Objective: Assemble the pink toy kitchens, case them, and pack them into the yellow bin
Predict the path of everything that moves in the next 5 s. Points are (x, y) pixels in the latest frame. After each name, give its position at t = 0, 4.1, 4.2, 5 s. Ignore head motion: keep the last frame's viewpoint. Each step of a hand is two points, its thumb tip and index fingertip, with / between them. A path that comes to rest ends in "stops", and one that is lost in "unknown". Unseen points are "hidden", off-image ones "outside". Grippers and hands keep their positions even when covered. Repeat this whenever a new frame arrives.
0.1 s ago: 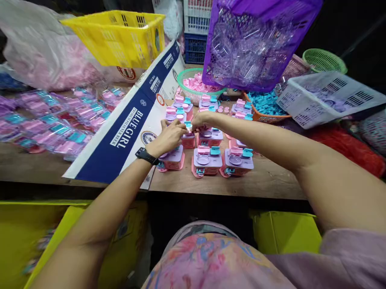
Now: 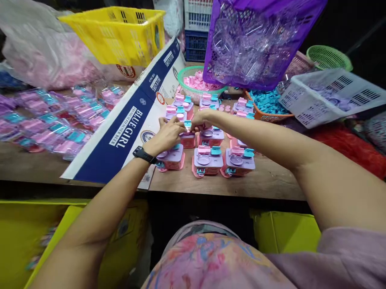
left hand: (177, 135)/(187, 136) (177, 138)/(187, 137) (177, 137)/(187, 137) (190, 155)/(185, 146)

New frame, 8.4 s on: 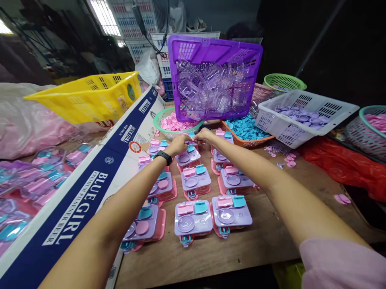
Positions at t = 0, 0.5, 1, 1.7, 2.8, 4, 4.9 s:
small pink toy plate: hidden hidden hidden (256, 181) (196, 154) hidden hidden
small pink toy plate: hidden hidden hidden hidden hidden (211, 163) (208, 177)

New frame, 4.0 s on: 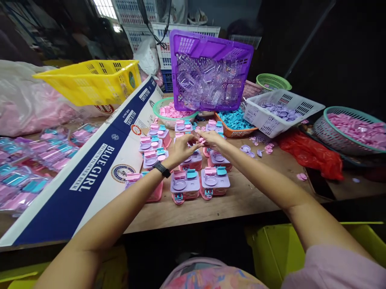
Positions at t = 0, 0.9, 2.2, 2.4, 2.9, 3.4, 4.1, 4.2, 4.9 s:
small pink toy plate: (201, 141) (197, 151) (197, 154) stops
small pink toy plate: hidden hidden hidden (245, 159) (243, 162) (194, 185) (194, 181) stops
left hand: (203, 144)/(199, 142) (196, 150)/(197, 153) (191, 159)/(197, 162) (188, 159)/(197, 160) (183, 168)/(190, 166) (181, 193)/(195, 184) (180, 192)/(196, 182) (179, 193)/(197, 183) (184, 191)/(197, 182)
right hand: (194, 130)/(199, 139) (194, 151)/(198, 150) (196, 159)/(200, 153) (226, 140)/(225, 145) (243, 164)/(240, 161) (194, 187)/(193, 183) (194, 184)/(193, 182) (194, 186)/(192, 182) (221, 181)/(215, 175)

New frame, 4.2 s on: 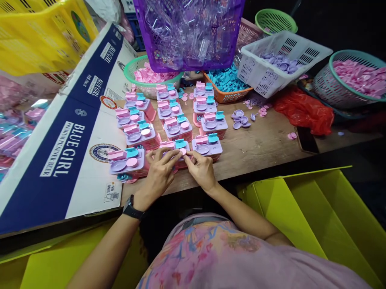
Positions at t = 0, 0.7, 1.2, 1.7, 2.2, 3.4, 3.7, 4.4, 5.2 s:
small pink toy plate: (292, 136) (292, 136) (264, 140) (228, 144) (215, 145) stops
small pink toy plate: hidden hidden hidden hidden hidden hidden hidden (232, 122) (221, 121)
left hand: (169, 165)/(186, 153) (174, 163)/(186, 153) (189, 157)/(198, 153) (199, 157)/(209, 153) (203, 158)/(220, 148) (206, 158)/(218, 150) (209, 155)/(221, 146) (210, 127)/(220, 124) (207, 128)/(222, 127)
right hand: (184, 156)/(181, 153) (212, 149)/(205, 143) (286, 137)/(283, 134) (227, 148)/(227, 143) (213, 149)/(213, 145) (220, 141)/(222, 144) (263, 111)/(258, 109) (233, 116)/(230, 119) (219, 119)/(223, 124)

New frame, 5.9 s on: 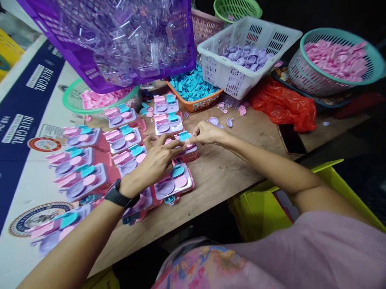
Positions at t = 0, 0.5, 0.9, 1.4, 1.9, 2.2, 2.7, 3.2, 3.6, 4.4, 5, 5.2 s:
small pink toy plate: hidden hidden hidden hidden (186, 115) (175, 112) (175, 123) stops
small pink toy plate: hidden hidden hidden hidden (194, 119) hidden hidden hidden (177, 102) (170, 106) stops
left hand: (169, 157)/(191, 150) (170, 157)/(191, 151) (173, 156)/(190, 152) (170, 146)/(183, 145) (188, 114)/(191, 109) (174, 116)/(177, 111) (161, 131)/(174, 127) (158, 133)/(174, 130) (159, 109)/(170, 104) (160, 109)/(168, 107) (159, 113)/(170, 113) (159, 114)/(170, 114)
right hand: (183, 144)/(198, 144) (184, 144)/(195, 145) (217, 112)/(218, 117) (241, 110)/(239, 108) (179, 110)/(186, 114) (168, 115)/(177, 116) (168, 123)/(177, 125) (171, 122)/(182, 125) (169, 97)/(177, 102) (167, 106)/(168, 105) stops

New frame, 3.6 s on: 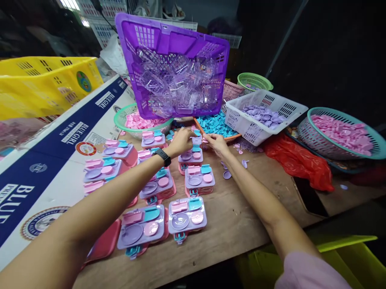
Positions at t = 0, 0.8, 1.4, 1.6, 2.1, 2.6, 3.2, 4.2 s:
clear plastic cover: hidden hidden hidden hidden hidden hidden (220, 139) (246, 224)
clear plastic cover: hidden hidden hidden hidden hidden (164, 100) (186, 97) (245, 173)
small pink toy plate: (204, 137) (196, 138) stops
left hand: (189, 140)/(197, 138) (187, 139)/(193, 139) (186, 143)/(194, 144) (186, 143)/(195, 145) (160, 108)/(162, 95) (159, 103)/(165, 97) (188, 115)/(191, 116) (220, 206)/(237, 197)
right hand: (200, 133)/(203, 137) (195, 139)/(195, 138) (196, 140)/(193, 140) (196, 140)/(193, 139) (191, 112)/(189, 104) (187, 115)/(185, 115) (222, 148)/(220, 147) (268, 220)/(230, 197)

